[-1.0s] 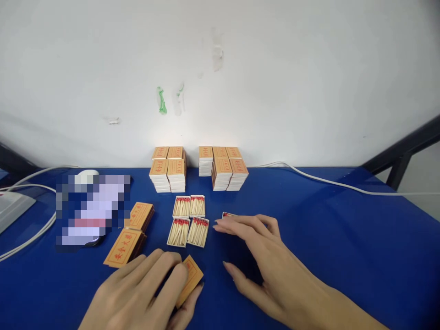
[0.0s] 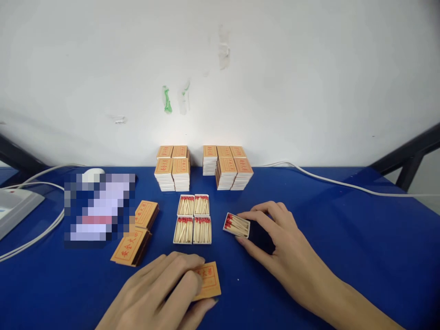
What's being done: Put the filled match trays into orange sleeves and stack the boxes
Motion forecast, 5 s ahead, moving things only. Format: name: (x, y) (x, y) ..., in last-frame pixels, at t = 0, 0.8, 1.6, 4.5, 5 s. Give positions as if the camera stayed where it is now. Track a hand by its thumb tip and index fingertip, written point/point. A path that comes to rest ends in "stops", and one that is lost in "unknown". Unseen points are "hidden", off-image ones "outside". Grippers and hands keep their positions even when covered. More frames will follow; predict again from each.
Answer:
orange matchbox sleeve: (205, 281) (205, 269) (207, 269) hidden hidden
white tray of matches: (236, 225) (236, 260) (237, 262) hidden hidden
left hand: (200, 285)/(198, 290) (198, 280)/(190, 293) (202, 283)/(186, 295) unknown
right hand: (241, 233)/(237, 218) (242, 276)/(232, 251) (243, 275)/(231, 249) unknown

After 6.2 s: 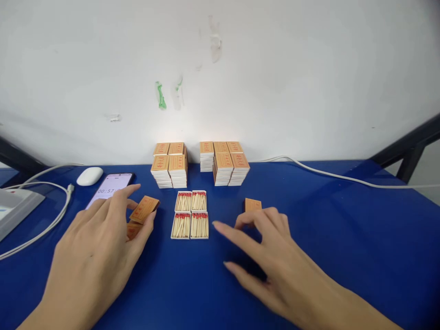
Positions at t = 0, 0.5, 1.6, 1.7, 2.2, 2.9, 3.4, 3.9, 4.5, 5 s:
orange matchbox sleeve: (144, 210) (174, 225) (198, 265) (198, 266) (196, 258) (198, 262) (200, 263) (200, 261) (199, 264) (199, 266)
white tray of matches: (199, 225) (201, 229) (230, 245) (230, 246) (230, 259) (229, 262) (231, 261) (231, 259) (232, 264) (231, 266)
left hand: (153, 214)/(140, 186) (174, 237)/(167, 206) (195, 274)/(209, 244) (196, 273)/(210, 244) (191, 268)/(202, 239) (193, 274)/(203, 241) (197, 273)/(203, 242) (197, 275)/(196, 238) (199, 276)/(196, 240) (198, 276)/(198, 244)
right hand: (234, 255)/(217, 224) (226, 270)/(214, 243) (236, 248)/(238, 241) (236, 250)/(236, 243) (238, 268)/(226, 245) (235, 269)/(225, 247) (236, 273)/(227, 249) (239, 269)/(223, 257) (239, 275)/(224, 259) (242, 281)/(225, 262)

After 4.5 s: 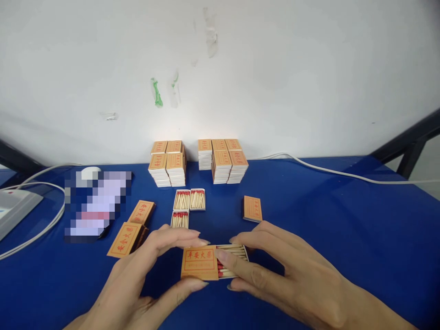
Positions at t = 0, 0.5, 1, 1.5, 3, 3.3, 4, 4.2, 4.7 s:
orange matchbox sleeve: (199, 262) (199, 264) (200, 266) (201, 270) outside (237, 289) (254, 207) stops
orange matchbox sleeve: (124, 239) (124, 239) (124, 239) (124, 239) (124, 239) (124, 239) (138, 235) (143, 235) (162, 253)
white tray of matches: (232, 261) (231, 263) (232, 266) (233, 270) hidden hidden hidden hidden hidden
left hand: (197, 274)/(194, 238) (196, 274)/(196, 242) (197, 271)/(196, 246) (196, 277)/(194, 249) outside/(228, 259) (194, 281)/(198, 243) (150, 231)/(143, 211) (158, 232)/(151, 205) unknown
right hand: (237, 273)/(222, 257) (240, 279)/(223, 260) (238, 282)/(224, 261) (237, 301)/(222, 266) unknown

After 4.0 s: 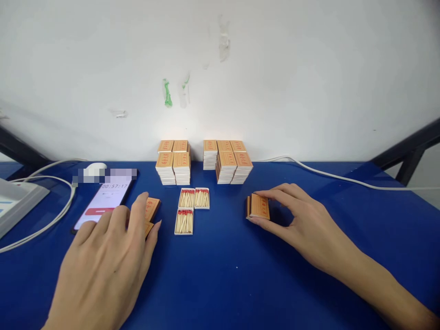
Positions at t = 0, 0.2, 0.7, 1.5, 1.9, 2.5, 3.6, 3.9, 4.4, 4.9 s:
orange matchbox sleeve: (146, 229) (152, 229) (170, 247) (203, 279) (197, 271) (195, 255) stops
white tray of matches: (202, 198) (202, 198) (203, 197) (228, 226) (226, 227) (224, 252) (226, 259) stops
left hand: (158, 226)/(150, 207) (165, 227)/(158, 201) unknown
right hand: (252, 215)/(255, 196) (251, 216)/(254, 190) (216, 259)/(204, 216) (249, 237)/(233, 227) (230, 232)/(236, 224) (234, 256)/(230, 245) (234, 274)/(223, 248) (236, 276)/(222, 254) (235, 276)/(225, 255) (236, 268)/(221, 257)

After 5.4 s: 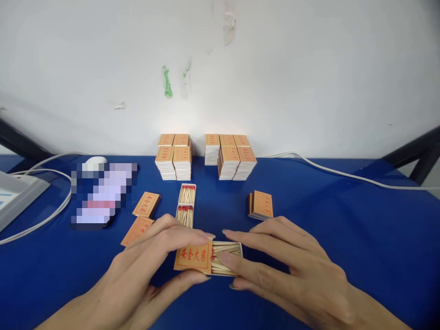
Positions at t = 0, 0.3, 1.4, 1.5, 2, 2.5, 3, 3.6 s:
orange matchbox sleeve: (194, 257) (193, 255) (198, 270) (203, 282) (210, 319) (228, 315) (278, 198) (266, 200)
white tray of matches: (226, 258) (226, 258) (229, 273) (228, 289) (241, 325) hidden hidden hidden
left hand: (189, 265)/(206, 239) (193, 265)/(205, 238) (200, 285)/(211, 250) (204, 298)/(216, 259) (214, 329)/(219, 234) (213, 310)/(222, 244) (167, 208)/(154, 183) (155, 200)/(144, 188)
right hand: (235, 271)/(222, 255) (236, 274)/(223, 256) (234, 304)/(227, 257) (227, 322)/(220, 261) outside/(199, 300) outside/(223, 295) (263, 212)/(272, 188) (254, 209)/(261, 189)

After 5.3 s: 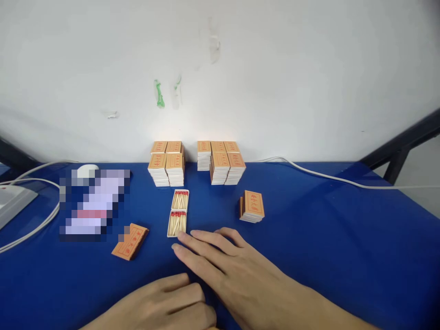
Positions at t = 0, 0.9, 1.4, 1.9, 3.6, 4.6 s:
orange matchbox sleeve: hidden (194, 268) (187, 247) (190, 252) (194, 261) (205, 326)
white tray of matches: (177, 224) (222, 238) (220, 245) (219, 253) (221, 259) hidden
right hand: (211, 287)/(177, 249) (237, 242)/(227, 235) (225, 253)/(214, 233) (228, 260)/(212, 244) (234, 270)/(217, 263) unknown

